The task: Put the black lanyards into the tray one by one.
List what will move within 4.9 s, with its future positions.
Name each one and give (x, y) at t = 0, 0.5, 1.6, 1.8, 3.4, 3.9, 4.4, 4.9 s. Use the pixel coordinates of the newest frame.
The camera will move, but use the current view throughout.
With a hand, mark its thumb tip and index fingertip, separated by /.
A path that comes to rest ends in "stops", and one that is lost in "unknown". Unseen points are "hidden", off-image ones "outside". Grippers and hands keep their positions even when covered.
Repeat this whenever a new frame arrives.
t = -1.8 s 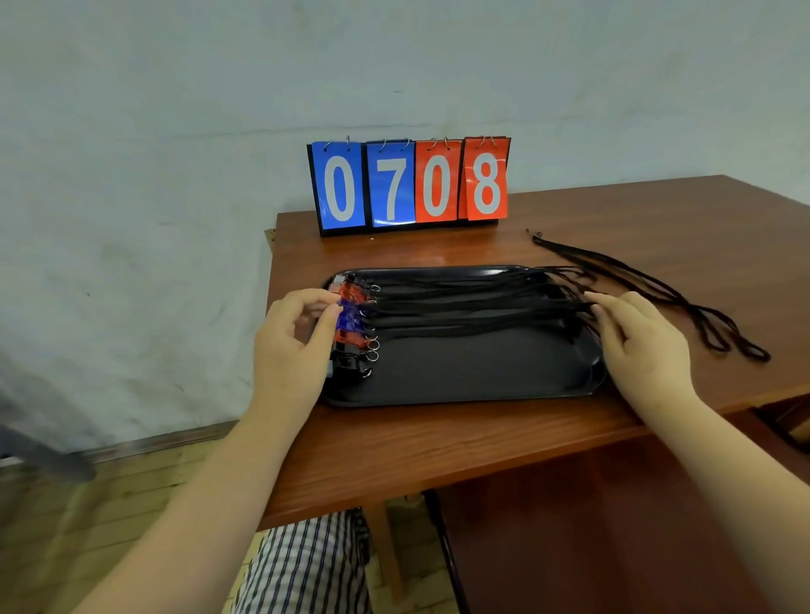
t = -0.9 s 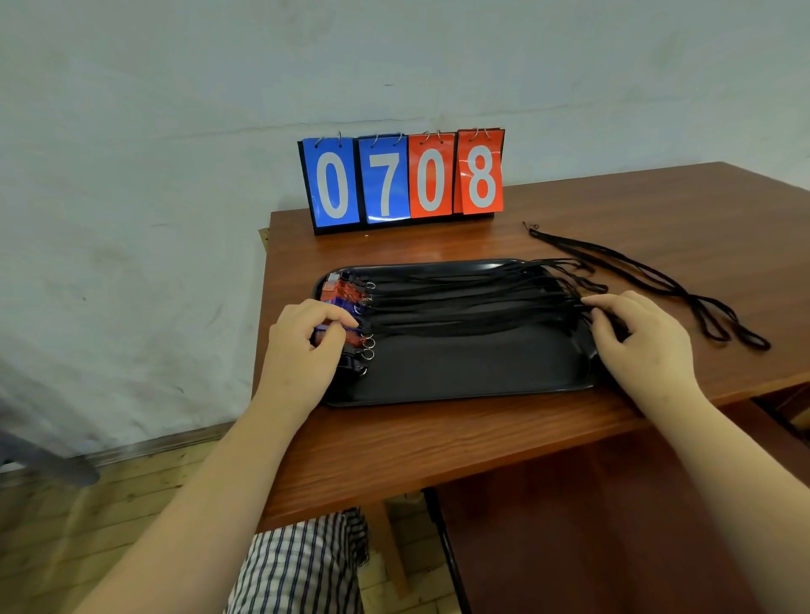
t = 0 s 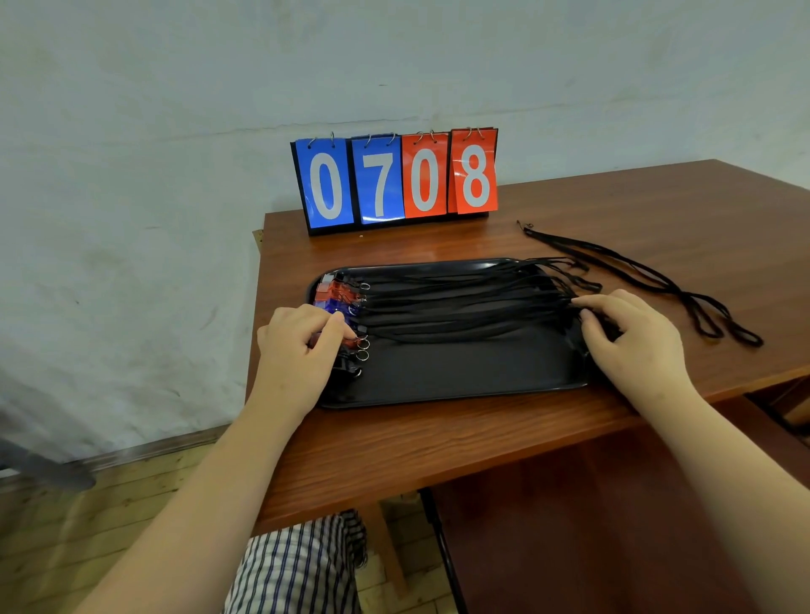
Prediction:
black lanyard: (639, 281) (639, 281) (639, 281) (639, 281) (643, 248) (639, 217) (634, 174) (503, 205)
left hand: (334, 311)/(355, 336) (331, 312)/(342, 348) (320, 305)/(335, 326) (394, 250)/(400, 280) (607, 222)/(611, 224) unknown
right hand: (587, 312)/(572, 301) (591, 316)/(576, 311) (588, 311)/(577, 304) (589, 307)/(576, 300) (654, 256)/(653, 263) unknown

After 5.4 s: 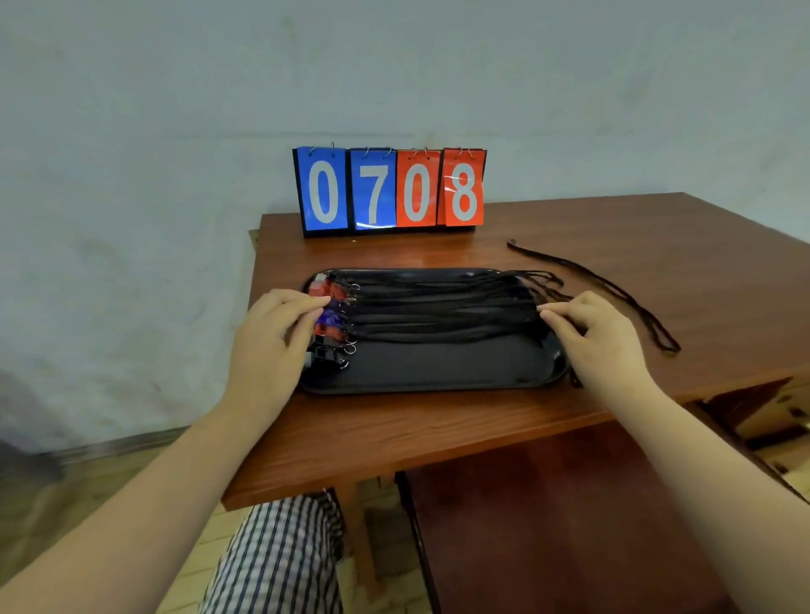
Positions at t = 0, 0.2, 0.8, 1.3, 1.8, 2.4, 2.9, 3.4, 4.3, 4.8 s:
black lanyard: (449, 313) (453, 321) (455, 337) stops
black lanyard: (604, 281) (604, 281) (604, 281) (604, 281) (604, 281) (604, 281) (604, 281) (604, 281) (714, 287) (753, 266)
left hand: (312, 315)/(326, 300) (325, 321)/(336, 313) (326, 334)/(340, 337) (328, 337)/(346, 347) (323, 333)/(340, 343) (322, 335)/(340, 344) (323, 333)/(341, 345) (423, 274)/(438, 285) (604, 298)/(633, 295) (612, 262)/(612, 268)
right hand: (548, 310)/(539, 305) (556, 322)/(549, 316) (558, 328)/(569, 328) (566, 332)/(563, 326) (572, 340)/(555, 335) (585, 342)/(559, 341) (591, 337)/(560, 343) (618, 308)/(593, 308) (636, 304)/(637, 306) (655, 290)/(650, 290)

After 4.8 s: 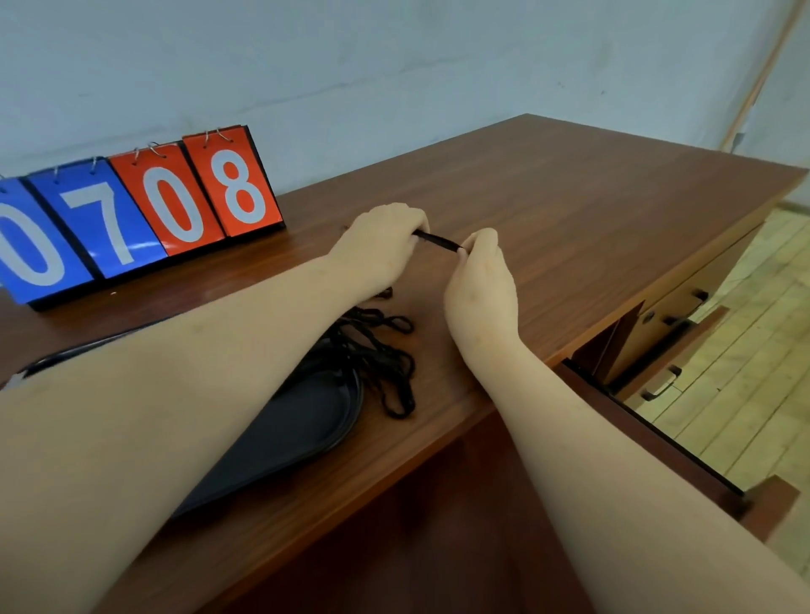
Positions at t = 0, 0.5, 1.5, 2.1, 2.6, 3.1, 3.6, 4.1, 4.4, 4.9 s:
black lanyard: (440, 242) (386, 214) (144, 318) (229, 397) (257, 401) (259, 405) (261, 420) (259, 416) stops
left hand: (416, 230)/(423, 236) (283, 156)/(303, 158) outside outside outside/(1, 522) outside outside/(3, 535) outside outside outside
right hand: (469, 251)/(463, 254) (445, 248)/(449, 246) (314, 288)/(317, 282) (384, 335)/(389, 332) (405, 336)/(400, 330) (400, 343)/(389, 338) (411, 349)/(397, 359) (409, 347)/(395, 353) (401, 335)/(393, 328) (361, 382)/(367, 371)

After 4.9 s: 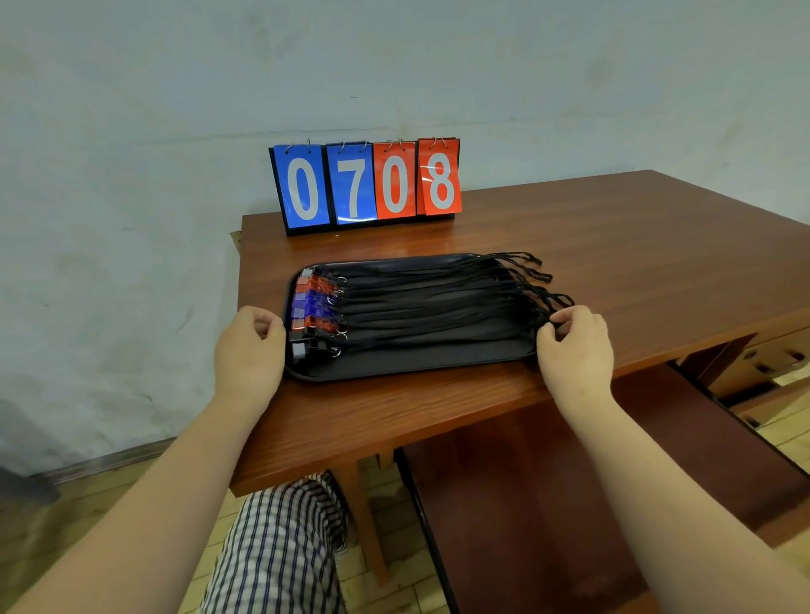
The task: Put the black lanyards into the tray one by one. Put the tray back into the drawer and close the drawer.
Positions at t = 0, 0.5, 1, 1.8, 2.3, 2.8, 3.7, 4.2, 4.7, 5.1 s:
black rectangular tray: (415, 317) (414, 320) (426, 344) (430, 364) (480, 351) (593, 357) (723, 510) (741, 542) (755, 584) (708, 564)
left hand: (272, 320)/(276, 318) (282, 322)/(277, 316) (281, 350)/(281, 348) (279, 372)/(288, 384) (319, 353)/(330, 374) (411, 335)/(412, 370) (550, 500)/(533, 526) (582, 541)/(548, 565) (607, 583)/outside (568, 573)/(541, 605)
right hand: (552, 323)/(555, 319) (549, 328)/(552, 318) (571, 348)/(568, 334) (586, 371)/(585, 353) (661, 363)/(644, 344) outside/(791, 357) outside outside outside outside

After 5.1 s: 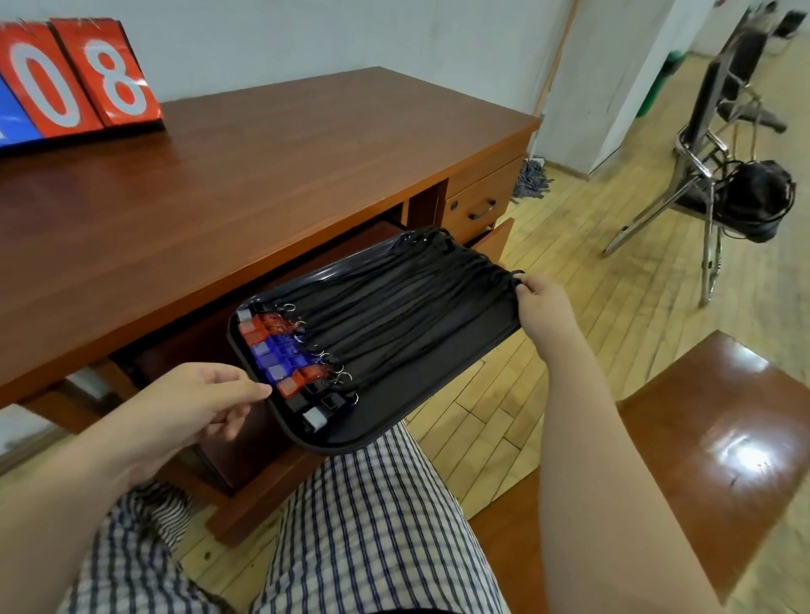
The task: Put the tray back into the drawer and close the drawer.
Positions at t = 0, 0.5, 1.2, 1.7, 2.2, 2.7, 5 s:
black rectangular tray: (377, 334) (357, 331) (324, 314) (320, 322) (320, 321) (320, 321) hidden
wide shallow wooden drawer: (276, 430) (276, 430) (276, 430) (276, 430) (276, 430) (324, 341) (235, 247)
left hand: (279, 386)/(248, 415) (262, 384)/(247, 409) (224, 364)/(222, 385) (218, 373)/(218, 394) (220, 357)/(214, 374) (372, 403)/(385, 361) (266, 293)/(297, 281)
right hand: (526, 284)/(506, 283) (492, 282)/(474, 278) (440, 259)/(432, 251) (437, 280)/(436, 264) (447, 285)/(447, 263) (450, 308)/(464, 288) unknown

